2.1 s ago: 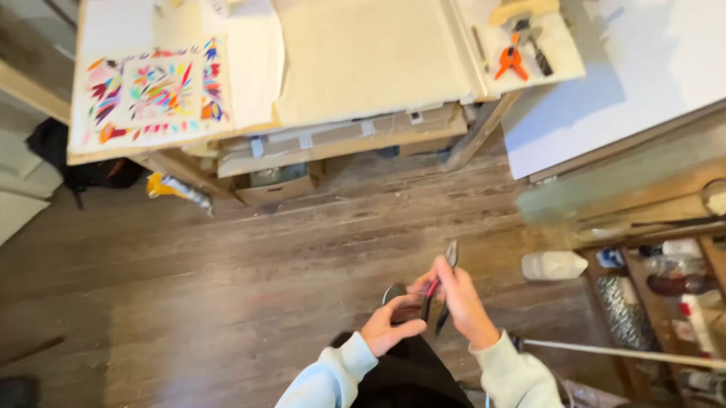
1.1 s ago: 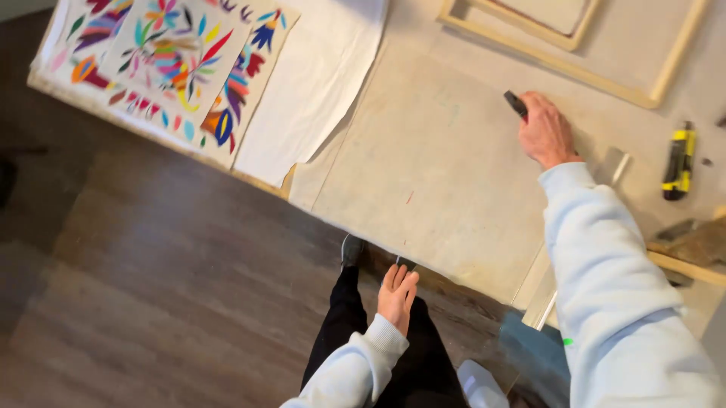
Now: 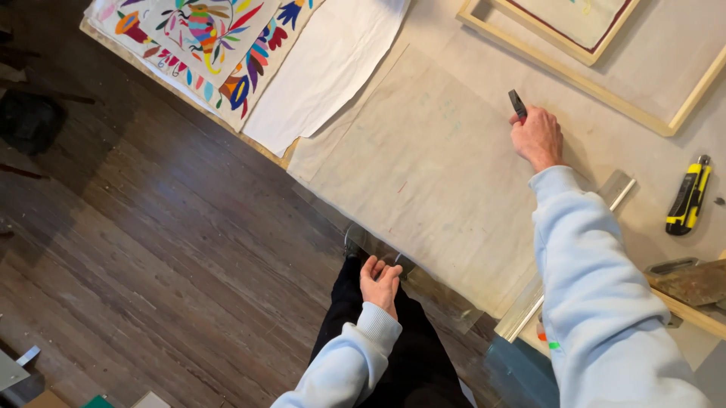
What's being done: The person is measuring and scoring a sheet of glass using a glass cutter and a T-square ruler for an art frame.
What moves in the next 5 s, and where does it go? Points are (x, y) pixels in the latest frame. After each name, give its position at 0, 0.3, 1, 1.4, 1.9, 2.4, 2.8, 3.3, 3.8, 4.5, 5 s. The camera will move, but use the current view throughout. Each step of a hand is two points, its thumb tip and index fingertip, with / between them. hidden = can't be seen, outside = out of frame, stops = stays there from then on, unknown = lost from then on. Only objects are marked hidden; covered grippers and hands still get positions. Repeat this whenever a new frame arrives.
red and black pliers: (523, 116) (523, 128) (529, 170) (509, 216) (495, 217) (447, 248) (303, 267) (249, 216) (285, 194) (274, 177) (272, 172)
clear glass sheet: (425, 187) (414, 192) (420, 164) (434, 136) (428, 133) (349, 108) stops
left hand: (398, 268)/(375, 257) (377, 263)/(351, 251) (314, 175)/(309, 162) (347, 107)/(338, 88) (361, 101)/(356, 93) (322, 98)/(332, 56) (307, 104)/(327, 71) (312, 103)/(329, 69) (308, 100)/(324, 65) stops
right hand: (518, 121)/(515, 119) (521, 139)/(514, 138) (517, 179)/(511, 175) (501, 210)/(498, 201) (492, 209)/(489, 215) (447, 224)/(447, 218) (289, 260)/(287, 255) (238, 211)/(235, 213) (277, 192)/(281, 205) (268, 174)/(270, 189) (264, 168)/(268, 184)

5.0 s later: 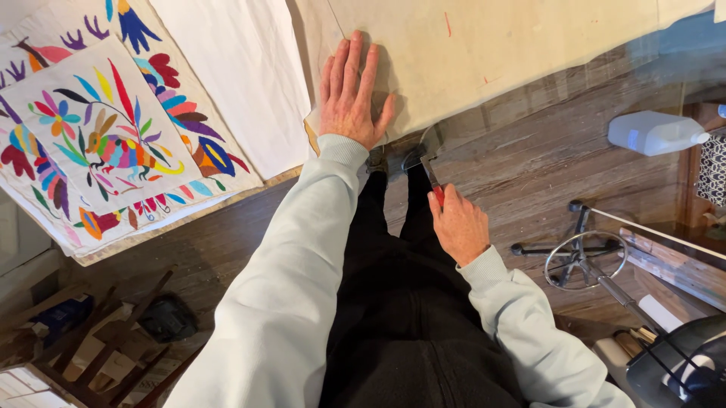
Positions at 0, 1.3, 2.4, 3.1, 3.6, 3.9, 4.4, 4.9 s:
red and black pliers: (436, 189) (433, 186) (427, 186) (426, 184) (435, 182) (479, 167) (482, 161) (480, 160)
right hand: (429, 195)/(446, 201) (428, 191)/(443, 197) (422, 193)/(437, 198) (422, 192)/(435, 197) (432, 190)/(445, 195) (472, 174)/(486, 181) (477, 166)/(492, 174) (474, 164)/(488, 171)

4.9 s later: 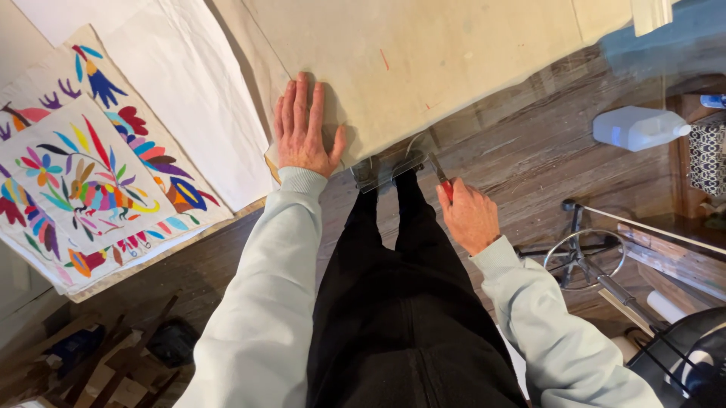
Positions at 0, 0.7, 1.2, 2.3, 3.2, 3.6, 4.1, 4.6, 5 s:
red and black pliers: (445, 185) (444, 184) (443, 184) (441, 188) (398, 274) (425, 291) (439, 279) (334, 233) (171, 100)
small glass offcut: hidden hidden hidden (425, 157) (346, 263) (299, 212) hidden hidden hidden
left hand: (341, 129)/(317, 84) (339, 132)/(317, 84) (337, 131)/(315, 84) (325, 130)/(300, 87) (348, 267)/(353, 262) (307, 211)/(307, 208) (319, 202)/(312, 197) (326, 257)/(323, 247) (300, 266)/(295, 248)
right hand: (439, 189)/(453, 194) (438, 189)/(452, 194) (437, 188)/(451, 194) (434, 193)/(449, 198) (395, 282)/(407, 283) (421, 295)/(427, 295) (431, 279)/(439, 283) (324, 260)/(328, 234) (177, 122)/(165, 95)

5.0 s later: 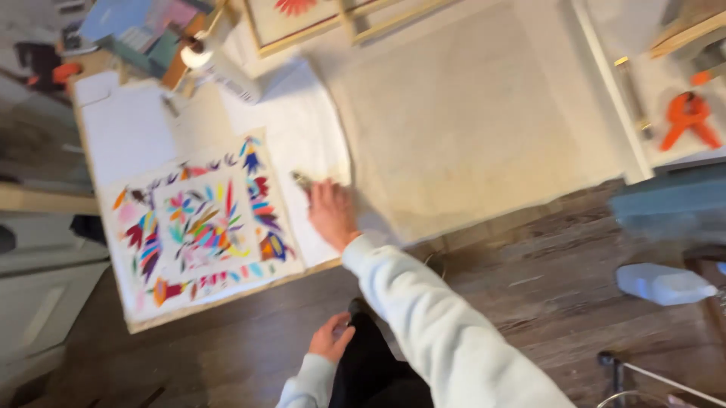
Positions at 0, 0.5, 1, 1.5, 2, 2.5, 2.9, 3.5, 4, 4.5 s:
red and black pliers: (312, 190) (352, 190) stops
clear glass sheet: (454, 130) (454, 130) (453, 154) (467, 153) (522, 148) (599, 156) (620, 60) (518, 130) (512, 128) (519, 111)
left hand: (353, 330)/(349, 316) (416, 170)/(409, 151) (440, 77)/(422, 47) (431, 65)/(416, 57) (522, 49)/outside (590, 1)/(549, 40) outside/(489, 40) (416, 130)/(423, 151) (406, 141)/(416, 155) (411, 126)/(410, 140)
right hand: (315, 203)/(318, 187) (505, 254)/(495, 265) (525, 234)/(517, 234) (530, 230)/(532, 225) (615, 181)/(614, 174) outside outside (643, 156)/(620, 156) (603, 143)/(593, 136) (598, 127)/(589, 119)

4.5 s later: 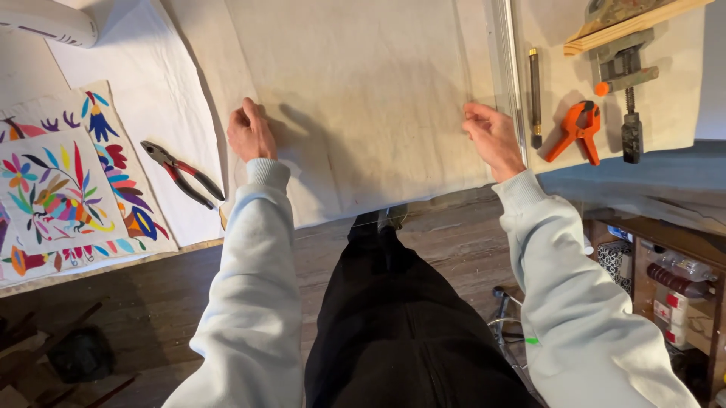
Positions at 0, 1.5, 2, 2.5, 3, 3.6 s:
clear glass sheet: (363, 102) (346, 99) (346, 99) (346, 99) (346, 99) hidden
short aluminum straightedge: (507, 74) (507, 74) (505, 99) (437, 109) (378, 130) (79, 391)
left hand: (246, 100)/(256, 113) (275, 131)/(231, 115) (389, 123)/(379, 97) (413, 117)/(407, 100) (374, 163)/(367, 147) (203, 332)/(187, 330)
right hand: (466, 123)/(463, 109) (520, 169)/(523, 170) (503, 205)/(499, 200) (447, 221)/(448, 207) (435, 220)/(429, 202) (235, 295)/(228, 294)

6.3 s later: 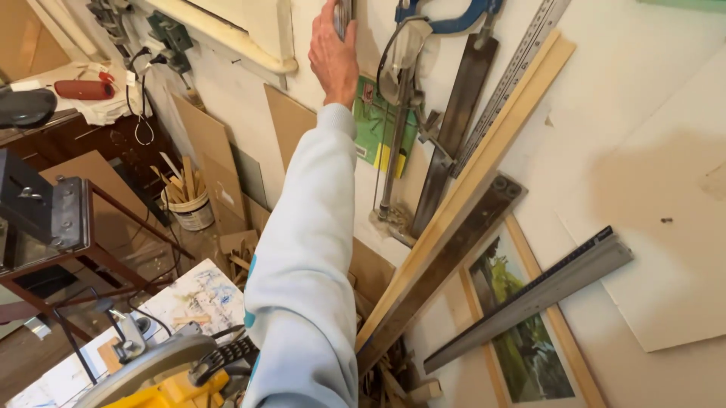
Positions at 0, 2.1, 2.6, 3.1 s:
long gray metal ruler: (533, 298) (392, 190) outside outside
left hand: (352, 24)/(332, 1) (511, 277)/(475, 214) outside unknown

